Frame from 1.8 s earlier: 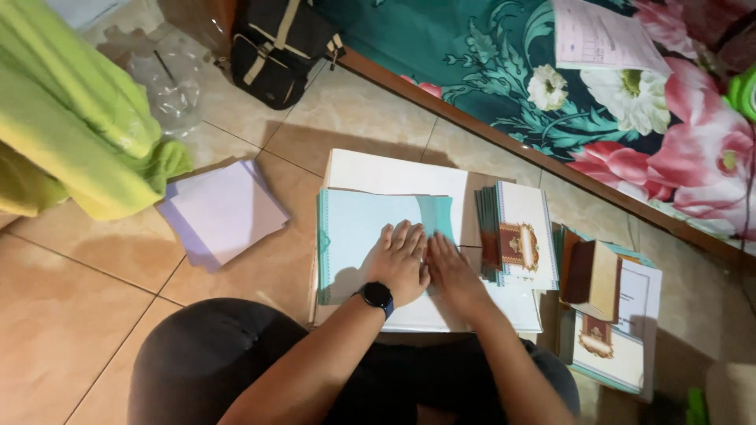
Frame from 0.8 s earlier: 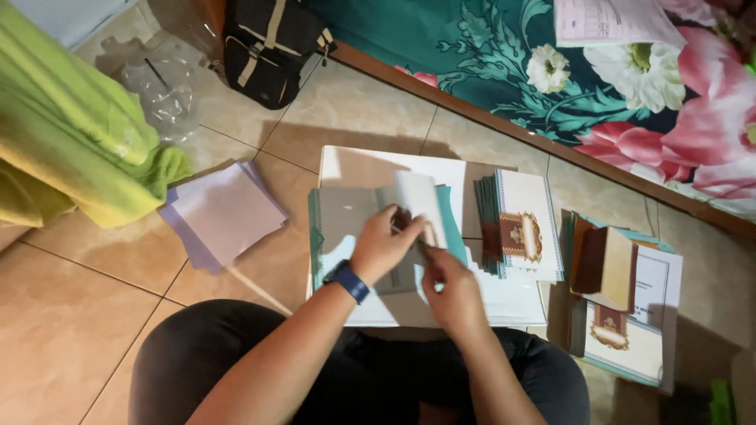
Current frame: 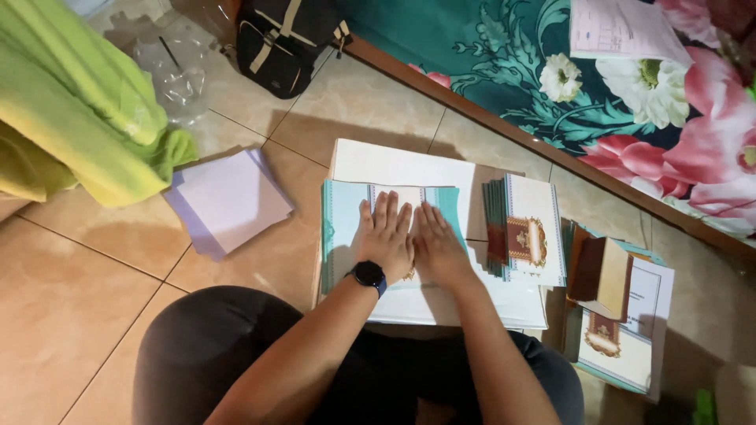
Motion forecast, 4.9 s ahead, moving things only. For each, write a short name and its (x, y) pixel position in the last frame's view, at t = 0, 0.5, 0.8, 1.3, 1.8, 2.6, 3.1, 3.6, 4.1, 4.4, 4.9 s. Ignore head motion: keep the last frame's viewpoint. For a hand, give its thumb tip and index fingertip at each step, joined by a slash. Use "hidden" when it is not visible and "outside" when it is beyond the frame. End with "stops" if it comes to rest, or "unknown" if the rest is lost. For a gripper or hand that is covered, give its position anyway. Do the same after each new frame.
teal and cream invitation card: (396, 230) (402, 234) (401, 236) (450, 221) (537, 230) (537, 236) stops
teal and cream invitation card: (345, 230) (345, 230) (345, 230) (345, 230) (345, 230) (380, 238) (382, 237) (385, 237) (386, 236) (378, 239) (410, 233)
left hand: (409, 237)/(407, 206) (410, 238)/(403, 202) (405, 235)/(399, 208) (445, 243)/(434, 201) (524, 249)/(505, 213) (430, 267)/(429, 242) (427, 261)/(427, 226) (429, 255)/(427, 225) (420, 251)/(434, 223) (442, 245)/(434, 223) (424, 241)/(415, 230)
right hand: (416, 241)/(418, 208) (423, 312)/(436, 277) (417, 259)/(438, 256) (472, 252)/(471, 249) (553, 252)/(565, 249) (450, 254)/(467, 236) (443, 262)/(437, 240) (441, 244)/(435, 210) (445, 260)/(454, 253) (437, 259)/(449, 252) (463, 264)/(438, 252)

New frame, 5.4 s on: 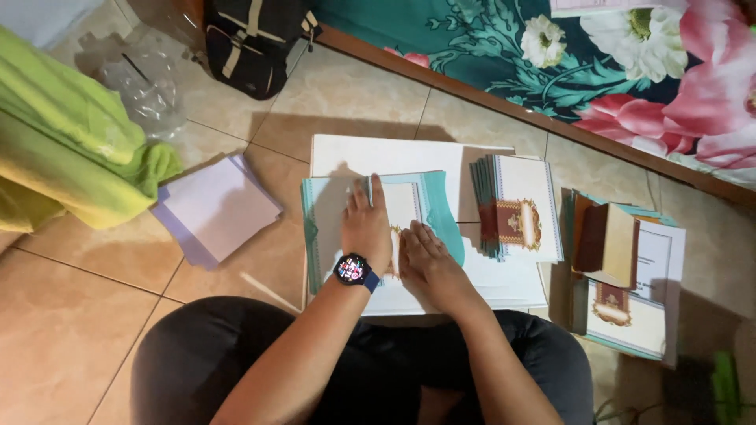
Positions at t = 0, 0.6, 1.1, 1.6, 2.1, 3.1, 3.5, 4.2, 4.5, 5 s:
teal and cream invitation card: (392, 230) (391, 231) (394, 233) (393, 231) (394, 244) (529, 214) stops
teal and cream invitation card: (328, 227) (328, 227) (328, 227) (328, 227) (328, 227) (328, 227) (328, 227) (372, 228) (366, 227) (364, 227)
left hand: (373, 216)/(372, 175) (402, 221)/(396, 190) (397, 219)/(379, 187) (389, 215)/(375, 185) (397, 211)/(378, 188) (512, 222)/(488, 196) (495, 237)/(477, 203) (419, 243)/(421, 226) (412, 244)/(416, 223) (415, 243)/(416, 220)
right hand: (404, 271)/(406, 232) (412, 243)/(416, 212) (411, 298)/(426, 256) (405, 253)/(426, 248) (415, 261)/(435, 242) (544, 243)/(563, 227) (546, 233)/(568, 218) (429, 248)/(459, 224) (430, 253)/(438, 236) (442, 245)/(444, 229)

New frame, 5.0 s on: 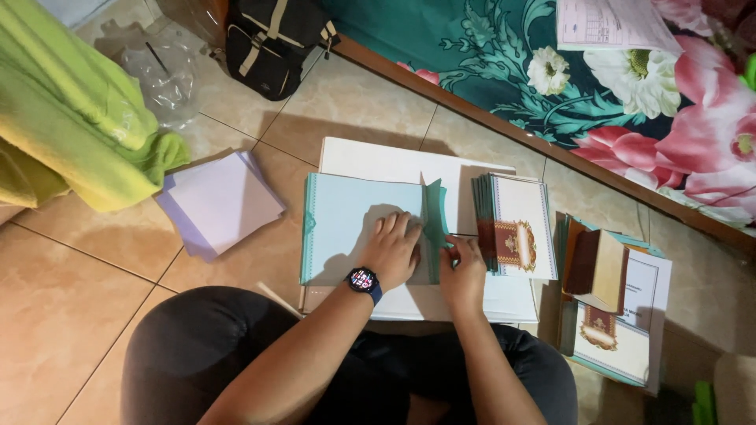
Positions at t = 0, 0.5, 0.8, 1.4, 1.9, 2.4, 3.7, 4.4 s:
teal and cream invitation card: (370, 229) (366, 229) (367, 227) (368, 229) (368, 230) (400, 218) (377, 230) (396, 216)
left hand: (415, 250)/(417, 228) (409, 252)/(415, 224) (413, 243)/(418, 221) (413, 246)/(412, 220) (399, 243)/(413, 221) (412, 223)/(408, 224) (390, 219)/(385, 189) (385, 212)/(346, 178)
right hand: (441, 254)/(444, 239) (438, 253)/(434, 244) (433, 256)/(426, 245) (422, 259)/(424, 229) (422, 265)/(434, 260) (403, 272)/(411, 247) (403, 296)/(408, 255) (423, 248)/(424, 249)

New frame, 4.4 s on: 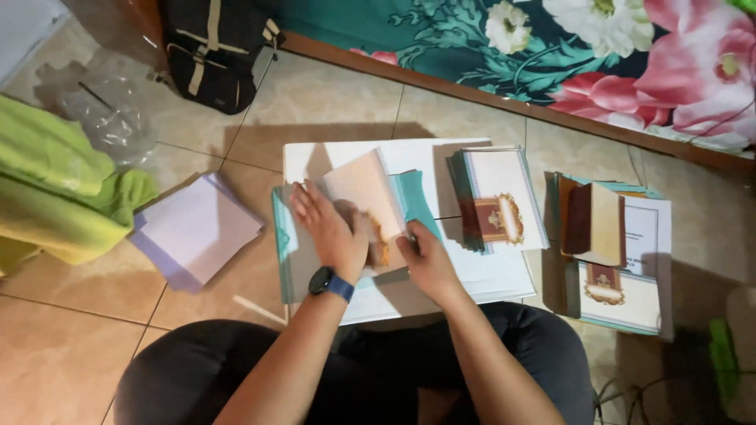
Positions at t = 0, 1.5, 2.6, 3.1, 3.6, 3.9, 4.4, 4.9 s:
teal and cream invitation card: (366, 213) (510, 202) stops
teal and cream invitation card: (298, 246) (360, 236) (345, 230) (344, 234) (345, 229) (364, 220) (357, 232) (357, 233)
left hand: (357, 210)/(308, 183) (400, 247)/(401, 219) (389, 242)/(387, 217) (377, 240)/(391, 215) (412, 216)/(389, 204) (365, 223)/(340, 202) (371, 218)/(363, 190) (367, 221)/(358, 191)
right hand: (399, 240)/(400, 242) (417, 249)/(444, 221) (400, 222)/(397, 192) (394, 253)/(412, 258) (409, 253)/(409, 234) (376, 279)/(375, 242) (387, 268)/(386, 235) (375, 234)/(376, 200)

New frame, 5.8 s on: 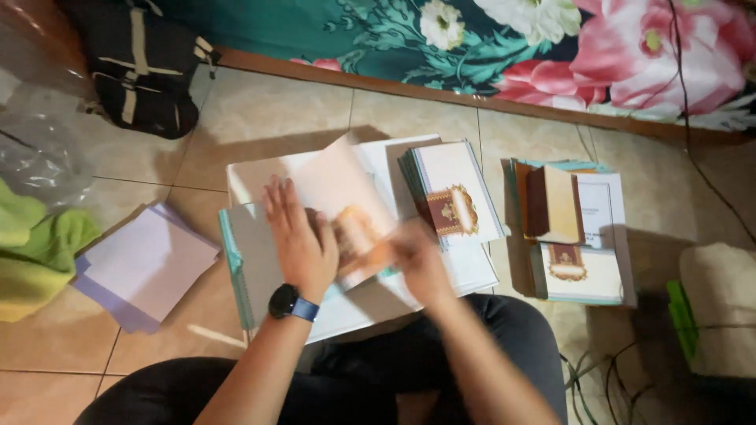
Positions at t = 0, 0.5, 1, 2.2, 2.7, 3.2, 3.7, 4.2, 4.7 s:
teal and cream invitation card: (348, 213) (458, 189) (450, 200) stops
teal and cream invitation card: (254, 260) (254, 260) (254, 260) (296, 247) (296, 250) (300, 252) (304, 251) (300, 249) (302, 243)
left hand: (324, 216)/(292, 179) (451, 205)/(416, 187) (354, 242)/(353, 221) (342, 260)/(351, 211) (342, 258)/(358, 215) (345, 253)/(362, 217) (350, 250)/(367, 222) (352, 261)/(344, 232) (340, 257)/(333, 232)
right hand: (393, 251)/(393, 245) (482, 199)/(500, 193) (381, 255)/(397, 222) (370, 251)/(356, 236) (363, 252)/(364, 231) (372, 247)/(369, 235) (374, 247)/(371, 231) (387, 262)/(369, 235) (365, 218)/(343, 187)

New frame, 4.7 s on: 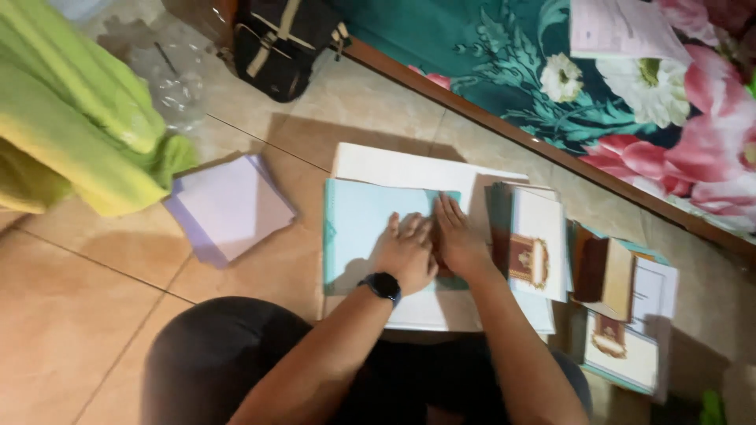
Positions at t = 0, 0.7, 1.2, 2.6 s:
teal and cream invitation card: (385, 236) (389, 238) (395, 241) (403, 240)
left hand: (432, 260)/(425, 237) (421, 251)/(435, 230) (448, 248)/(443, 226) (413, 237)/(407, 207)
right hand: (447, 234)/(438, 200) (436, 265)/(452, 249) (445, 261)/(447, 256) (413, 240)/(426, 209)

